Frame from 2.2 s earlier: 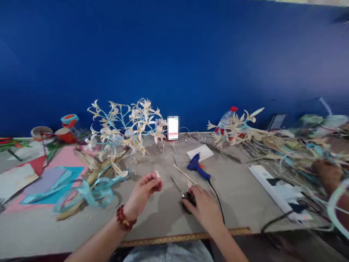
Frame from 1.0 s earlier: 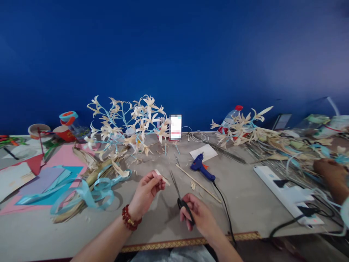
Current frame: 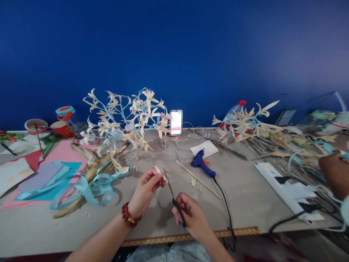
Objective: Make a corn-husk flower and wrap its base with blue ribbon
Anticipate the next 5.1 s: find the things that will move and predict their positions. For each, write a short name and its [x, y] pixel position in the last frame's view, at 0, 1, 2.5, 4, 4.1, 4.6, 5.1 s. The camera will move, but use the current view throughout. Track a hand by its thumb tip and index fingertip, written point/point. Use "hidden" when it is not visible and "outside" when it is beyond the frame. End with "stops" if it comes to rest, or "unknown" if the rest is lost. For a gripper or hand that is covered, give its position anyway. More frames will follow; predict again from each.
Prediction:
small corn-husk petal: [159, 172] [161, 173] [166, 175] [165, 177] stops
left hand: [163, 174]/[160, 178] [166, 176]/[162, 181] [170, 181]/[167, 187] [168, 178]/[165, 182] stops

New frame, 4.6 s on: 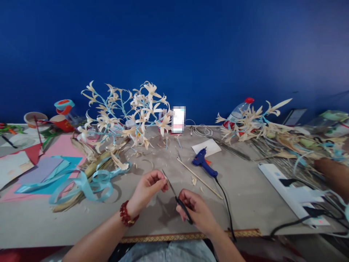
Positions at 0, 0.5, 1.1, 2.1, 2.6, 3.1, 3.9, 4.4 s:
black-handled scissors: [176, 196] [177, 198] [176, 198] [182, 182] [185, 181] [173, 199] [174, 200] [178, 202]
small corn-husk petal: [165, 178] [166, 177] [165, 178] [170, 188] [171, 185] [167, 179] [167, 180] [168, 185]
left hand: [168, 179]/[165, 183] [169, 179]/[165, 183] [168, 178]/[164, 183] [169, 182]/[171, 179] [173, 185]/[170, 187] [169, 181]/[166, 183] [168, 181]/[165, 183] [171, 185]/[166, 186]
right hand: [173, 205]/[182, 207] [173, 205]/[183, 208] [172, 206]/[183, 207] [171, 192]/[181, 186] [174, 191]/[181, 188] [168, 209]/[177, 210] [170, 207]/[179, 210] [176, 211]/[183, 212]

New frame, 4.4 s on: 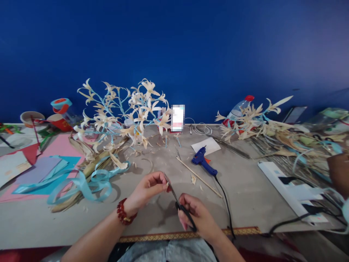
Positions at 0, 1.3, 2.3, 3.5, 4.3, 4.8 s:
black-handled scissors: [177, 202] [185, 180] [171, 194] [172, 193] [188, 180] [191, 182]
small corn-husk petal: [167, 184] [174, 190] [166, 177] [166, 177] [174, 189] [172, 190]
left hand: [170, 185]/[165, 186] [175, 191]/[173, 189] [167, 178]/[164, 181] [166, 178]/[164, 182] [175, 189]/[173, 189] [165, 175]/[169, 177]
right hand: [175, 211]/[183, 211] [173, 191]/[181, 186] [165, 203]/[172, 204] [166, 200]/[174, 203] [174, 191]/[181, 186] [175, 192]/[182, 186]

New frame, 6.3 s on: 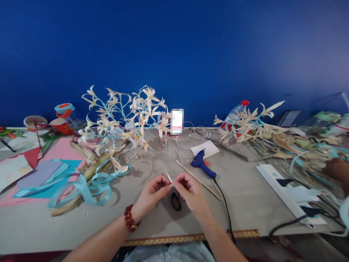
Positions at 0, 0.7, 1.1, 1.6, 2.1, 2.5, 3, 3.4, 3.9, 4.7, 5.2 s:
small corn-husk petal: [172, 185] [174, 185] [172, 180] [173, 180] [173, 183] [171, 189] [170, 193] [170, 188] [168, 192] [172, 189] [170, 185]
thin wooden stick: [198, 180] [198, 180] [196, 178] [178, 187] [174, 189] [173, 191] [172, 194] [173, 190] [172, 193] [172, 193] [206, 184]
left hand: [173, 187]/[170, 188] [174, 186]/[172, 188] [170, 181]/[167, 184] [171, 182]/[168, 184] [171, 185]/[168, 186] [172, 188]/[168, 187] [171, 193]/[168, 190] [168, 187]/[167, 189] [168, 193]/[168, 193] [168, 192]/[167, 192] [166, 188]/[164, 191]
right hand: [172, 182]/[175, 186] [177, 180]/[176, 185] [198, 178]/[196, 180] [181, 185]/[178, 186] [173, 184]/[172, 196] [172, 186]/[171, 201] [171, 190]/[171, 207] [172, 185]/[169, 197] [171, 188]/[171, 204] [171, 192]/[169, 206] [203, 181]/[202, 198]

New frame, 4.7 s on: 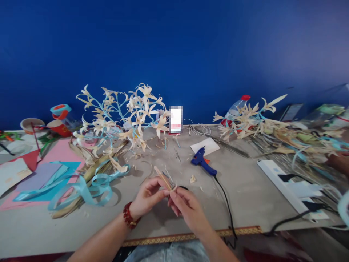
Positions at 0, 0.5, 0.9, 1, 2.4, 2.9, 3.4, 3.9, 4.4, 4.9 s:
small corn-husk petal: [172, 189] [171, 185] [172, 182] [171, 181] [167, 150] hidden hidden hidden hidden hidden
thin wooden stick: [172, 194] [207, 184] [198, 181] [203, 179] stops
left hand: [168, 192]/[168, 192] [166, 188]/[165, 190] [167, 186]/[166, 188] [168, 185]/[166, 187] [178, 203]/[175, 209] [167, 192]/[178, 176] [155, 171]/[162, 158] [159, 174]/[163, 164] [161, 181]/[169, 183] [158, 180]/[162, 178]
right hand: [172, 192]/[170, 206] [204, 180]/[204, 197] [197, 180]/[194, 177] [190, 180]/[187, 178] [168, 151]/[166, 153] [164, 187]/[161, 194] [163, 190]/[159, 176] [160, 195]/[157, 181] [160, 214]/[158, 207] [164, 217]/[163, 212]

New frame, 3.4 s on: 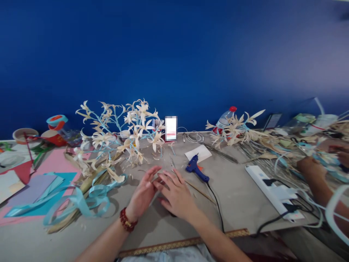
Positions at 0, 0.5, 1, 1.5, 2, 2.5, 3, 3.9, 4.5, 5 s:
left hand: [152, 181]/[158, 168] [156, 185]/[159, 175] [158, 191]/[165, 193] [154, 191]/[158, 188] [155, 194]/[160, 199] [154, 189]/[156, 195] [132, 195]/[133, 201] [162, 189]/[165, 199] [176, 202]/[183, 201] [170, 202]/[179, 203]
right hand: [159, 199]/[155, 185] [157, 204]/[153, 191] [157, 223]/[154, 216] [160, 225]/[159, 221] [162, 224]/[161, 221] [171, 199]/[166, 187] [188, 181]/[176, 175] [176, 184]/[168, 177] [177, 177]/[164, 179] [172, 179]/[160, 183]

